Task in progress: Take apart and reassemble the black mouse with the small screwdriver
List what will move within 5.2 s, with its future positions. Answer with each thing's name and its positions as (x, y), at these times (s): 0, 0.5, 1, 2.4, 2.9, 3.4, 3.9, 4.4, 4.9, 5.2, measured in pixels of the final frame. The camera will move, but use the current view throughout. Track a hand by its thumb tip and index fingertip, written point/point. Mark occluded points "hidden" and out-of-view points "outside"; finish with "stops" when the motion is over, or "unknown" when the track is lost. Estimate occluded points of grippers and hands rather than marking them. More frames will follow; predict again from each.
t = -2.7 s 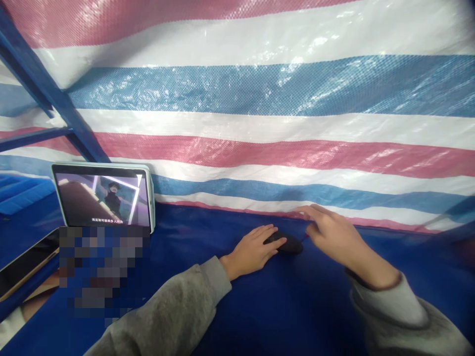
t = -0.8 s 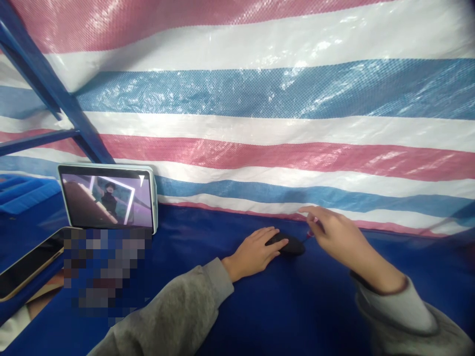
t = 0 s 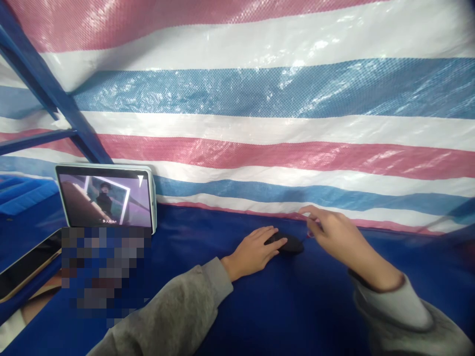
small screwdriver with clear and red handle: (310, 231) (309, 231) (309, 230) (309, 230) (310, 229) (298, 247) (268, 275) stops
black mouse base: (284, 244) (284, 244) (283, 244) (283, 242) (283, 242) (281, 240) (279, 238) (277, 248) (277, 252) (277, 253)
left hand: (278, 253)/(287, 241) (278, 252)/(287, 241) (278, 252)/(286, 240) (278, 252)/(286, 240) (278, 252)/(286, 239) (276, 254)/(284, 236) (274, 245)/(278, 233) (272, 239)/(274, 233) (273, 260)/(277, 232) (272, 263)/(276, 229)
right hand: (311, 221)/(299, 215) (309, 219)/(299, 214) (309, 218)/(299, 213) (311, 217)/(300, 210) (316, 219)/(301, 209) (308, 240)/(290, 232) (287, 274)/(276, 275) (288, 253)/(285, 234) (282, 255)/(281, 237) (283, 255)/(281, 239)

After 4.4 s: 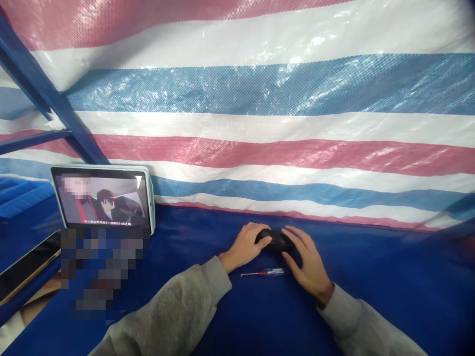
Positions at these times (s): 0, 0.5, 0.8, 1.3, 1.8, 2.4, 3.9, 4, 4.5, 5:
black mouse top shell: (277, 241) (277, 245) (278, 245) (278, 236) (276, 231) (277, 232) (277, 226) stops
green and brown circuit board: hidden hidden hidden (273, 249) (273, 249) (274, 250) (279, 235) (278, 233) (281, 234) (281, 236)
left hand: (271, 238)/(273, 231) (272, 259)/(276, 230) (271, 261)/(274, 228) (269, 238)/(271, 223) (264, 233)/(265, 217) (272, 250)/(270, 243) (275, 240)/(276, 224) (274, 239)/(276, 224) (275, 240)/(278, 223) (276, 241)/(276, 228)
right hand: (287, 251)/(284, 232) (281, 254)/(279, 236) (282, 253)/(280, 237) (290, 240)/(288, 228) (292, 240)/(285, 230) (296, 241)/(289, 233) (289, 239)/(285, 233) (289, 238)/(286, 235) (289, 239)/(284, 241) (289, 238)/(285, 242)

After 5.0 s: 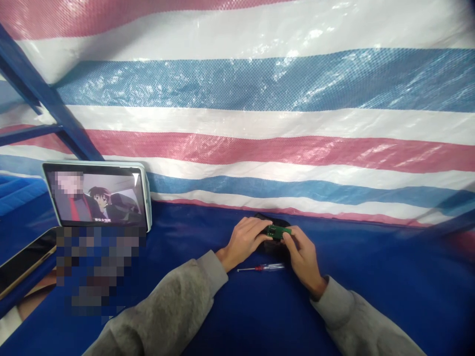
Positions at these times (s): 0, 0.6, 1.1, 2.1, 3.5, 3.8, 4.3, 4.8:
green and brown circuit board: (278, 232) (278, 232) (277, 229) (276, 228) (272, 242) stops
left hand: (272, 238)/(272, 225) (272, 237)/(273, 224) (271, 235)/(271, 220) (268, 235)/(272, 219) (265, 245)/(266, 237) stops
right hand: (285, 234)/(281, 238) (285, 234)/(282, 240) (281, 239)/(285, 220) (284, 237)/(281, 227) (292, 235)/(284, 236) (291, 234)/(283, 235) (292, 234)/(284, 234) (284, 234)/(280, 227)

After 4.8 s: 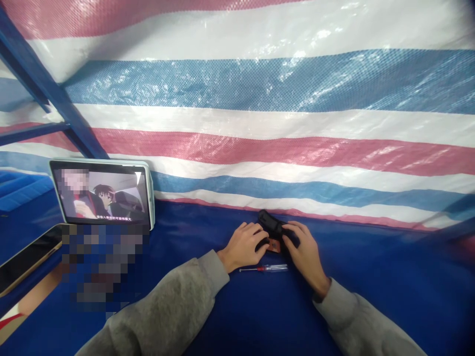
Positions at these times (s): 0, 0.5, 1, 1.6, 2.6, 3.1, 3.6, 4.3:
black mouse top shell: (277, 227) (283, 229) (280, 230) (276, 240) stops
left hand: (267, 245)/(268, 239) (269, 245)/(269, 237) (269, 239)/(268, 215) (272, 249)/(273, 223) (272, 255)/(275, 221) stops
right hand: (287, 235)/(283, 228) (292, 230)/(292, 225) (297, 232)/(298, 230) (280, 248)/(280, 229) (279, 249)/(273, 233) (278, 249)/(271, 234) (278, 249)/(273, 235) (279, 249)/(275, 234)

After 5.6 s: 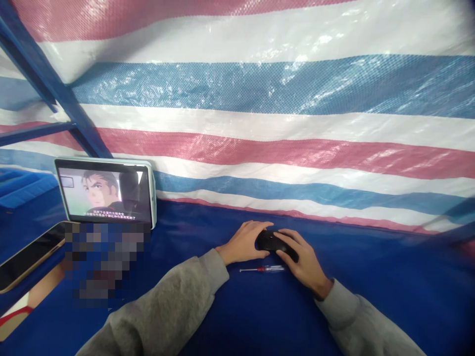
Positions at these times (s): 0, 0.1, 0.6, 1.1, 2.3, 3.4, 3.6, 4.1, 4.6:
small screwdriver with clear and red handle: (264, 269) (264, 269) (264, 269) (264, 269) (275, 215) (279, 213) stops
black mouse base: (275, 247) (275, 247) (278, 238) (274, 238) stops
left hand: (269, 255)/(275, 226) (270, 252)/(273, 225) (271, 239)/(273, 222) (272, 242)/(277, 230) (267, 234)/(266, 232) (264, 229)/(265, 232) stops
right hand: (280, 249)/(275, 234) (281, 248)/(277, 231) (285, 240)/(284, 229) (284, 261)/(284, 259) (285, 208)/(283, 206) (288, 206)/(288, 205) stops

